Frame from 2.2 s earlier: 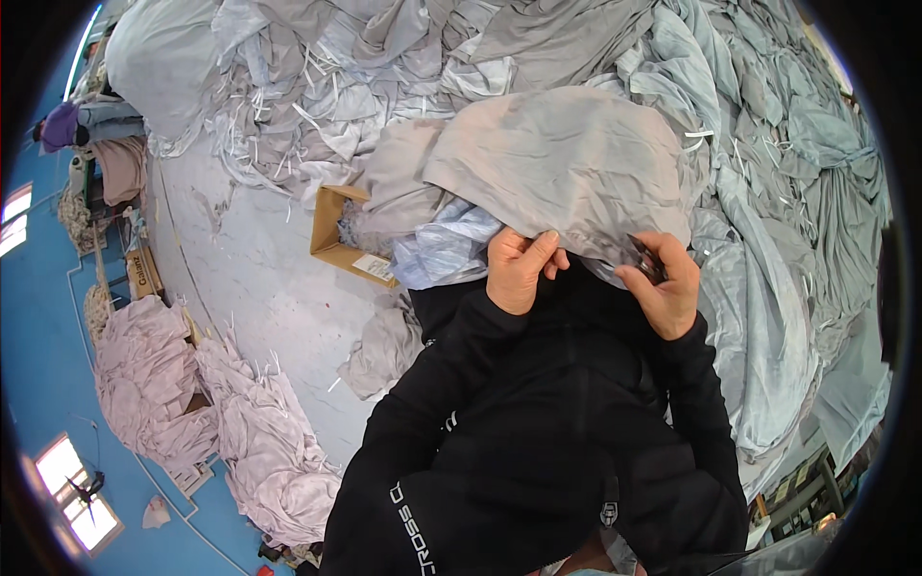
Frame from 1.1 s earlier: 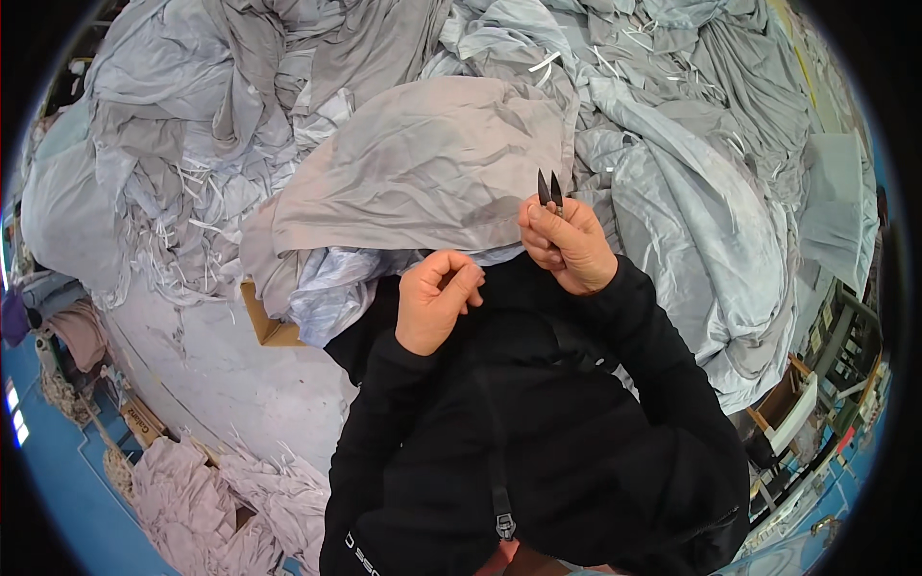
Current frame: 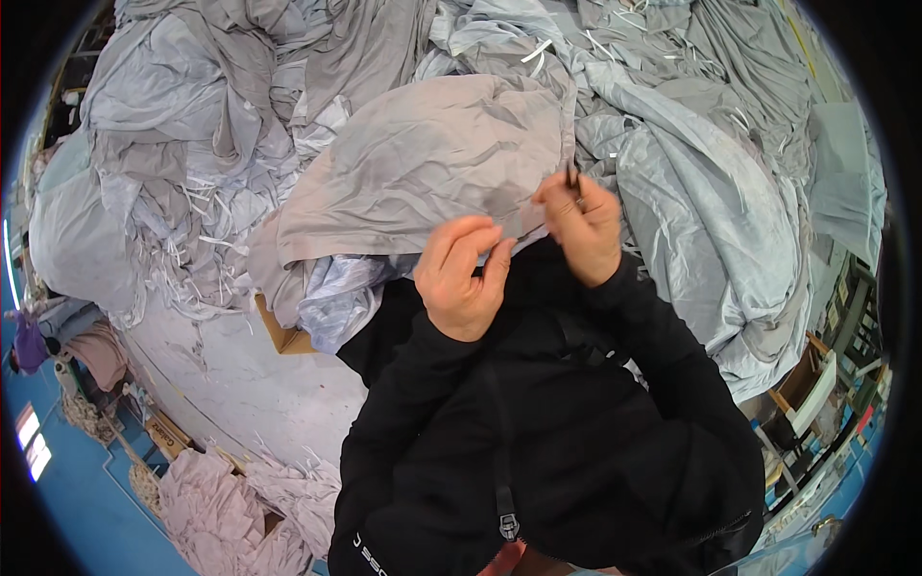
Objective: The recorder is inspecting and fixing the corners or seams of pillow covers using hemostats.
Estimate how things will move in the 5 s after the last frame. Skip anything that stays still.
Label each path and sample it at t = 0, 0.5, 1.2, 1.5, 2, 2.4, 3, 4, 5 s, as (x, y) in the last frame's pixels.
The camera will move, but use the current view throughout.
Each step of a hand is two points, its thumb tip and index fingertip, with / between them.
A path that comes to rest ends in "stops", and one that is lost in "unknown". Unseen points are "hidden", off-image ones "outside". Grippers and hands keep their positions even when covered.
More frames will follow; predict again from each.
gray fabric cover: (425, 170) (445, 165) (458, 162) (455, 162) (394, 175) (338, 188) (433, 107) (413, 143) (410, 149)
black thread snips: (572, 179) (570, 193) (566, 190) (577, 189) (505, 174) (472, 163) (758, 95) (534, 173) (498, 186)
left hand: (507, 243)/(493, 223) (473, 245)/(481, 218) (451, 239)/(461, 226) (413, 249)/(418, 238) (277, 320)/(274, 312) (182, 326)/(179, 317) (279, 250)/(277, 242) (463, 189)/(454, 175) (439, 217)/(436, 214)
right hand: (545, 188)/(537, 196) (552, 203)/(547, 180) (553, 188)/(552, 183) (557, 185)/(553, 180) (496, 188)/(489, 159) (482, 177)/(482, 153) (728, 61)/(728, 51) (513, 169)/(505, 160) (487, 198)/(475, 171)

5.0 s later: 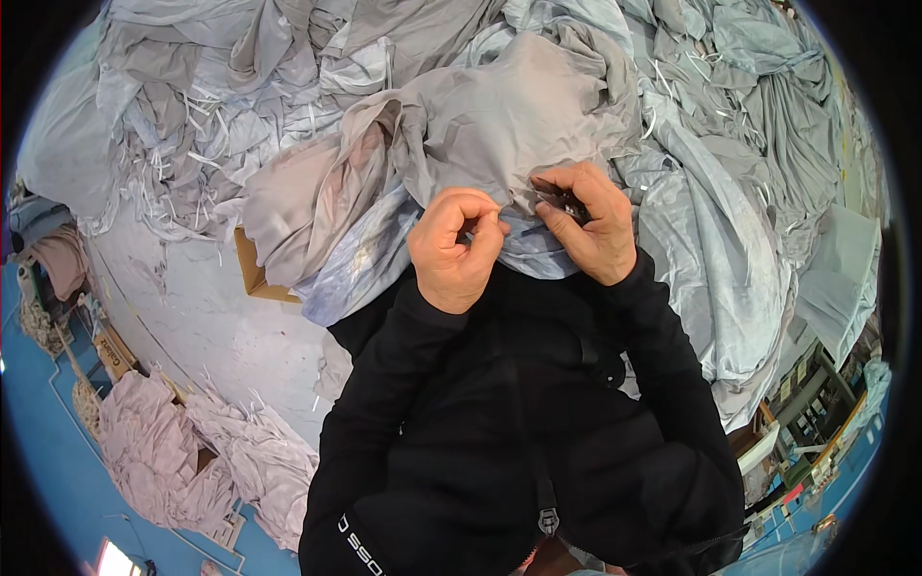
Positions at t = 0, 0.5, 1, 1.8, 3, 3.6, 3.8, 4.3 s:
black thread snips: (562, 202) (539, 211) (533, 210) (529, 211) (581, 186) (581, 198) (575, 199) (564, 203)
left hand: (490, 213)/(492, 211) (494, 223)/(497, 217) (495, 225)/(498, 220) (496, 229)/(499, 226) (512, 248)/(511, 212) (501, 195)/(491, 185) (519, 189)/(511, 176) (504, 186)/(499, 191)
right hand: (546, 209)/(544, 178) (541, 222)/(541, 190) (542, 220)/(542, 191) (533, 216)/(532, 190) (579, 199)/(578, 170) (569, 204)/(569, 172) (563, 205)/(563, 174) (550, 212)/(551, 178)

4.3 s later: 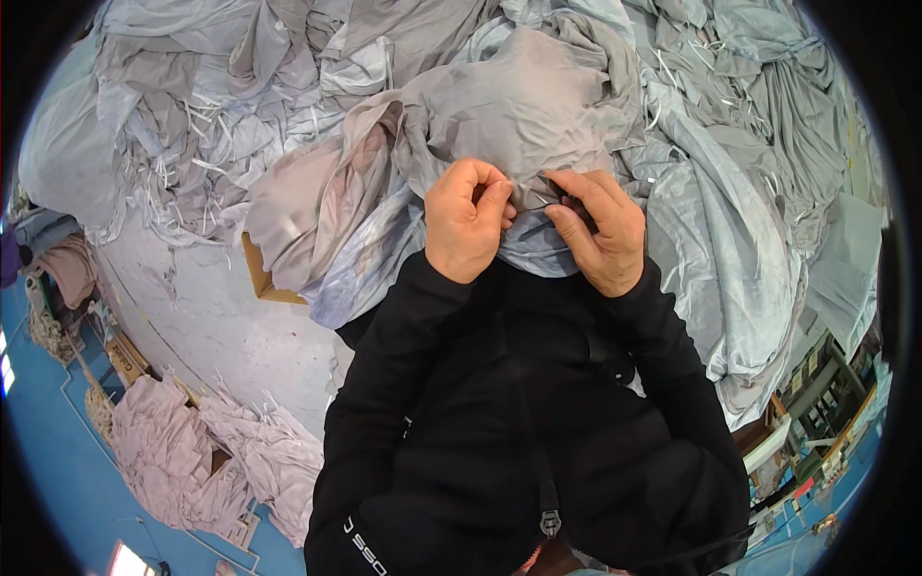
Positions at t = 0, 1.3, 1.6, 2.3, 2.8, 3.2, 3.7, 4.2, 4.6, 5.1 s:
black thread snips: (568, 200) (549, 197) (526, 196) (513, 196) (532, 191) (594, 193) (579, 202) (578, 205) (535, 206) (513, 195)
left hand: (507, 184)/(502, 190) (503, 185)/(505, 183) (490, 188)/(489, 189) (491, 190)/(487, 191) (482, 190)/(478, 190) (225, 240)/(226, 243) (505, 194)/(467, 168) (496, 173)/(493, 184) (480, 180)/(481, 193) (485, 188)/(484, 199)
right hand: (554, 209)/(554, 175) (551, 209)/(555, 175) (539, 213)/(541, 184) (530, 206)/(524, 181) (544, 205)/(542, 177) (580, 203)/(588, 167) (560, 208)/(565, 171) (559, 211)/(562, 174) (539, 214)/(537, 180) (526, 209)/(522, 180)

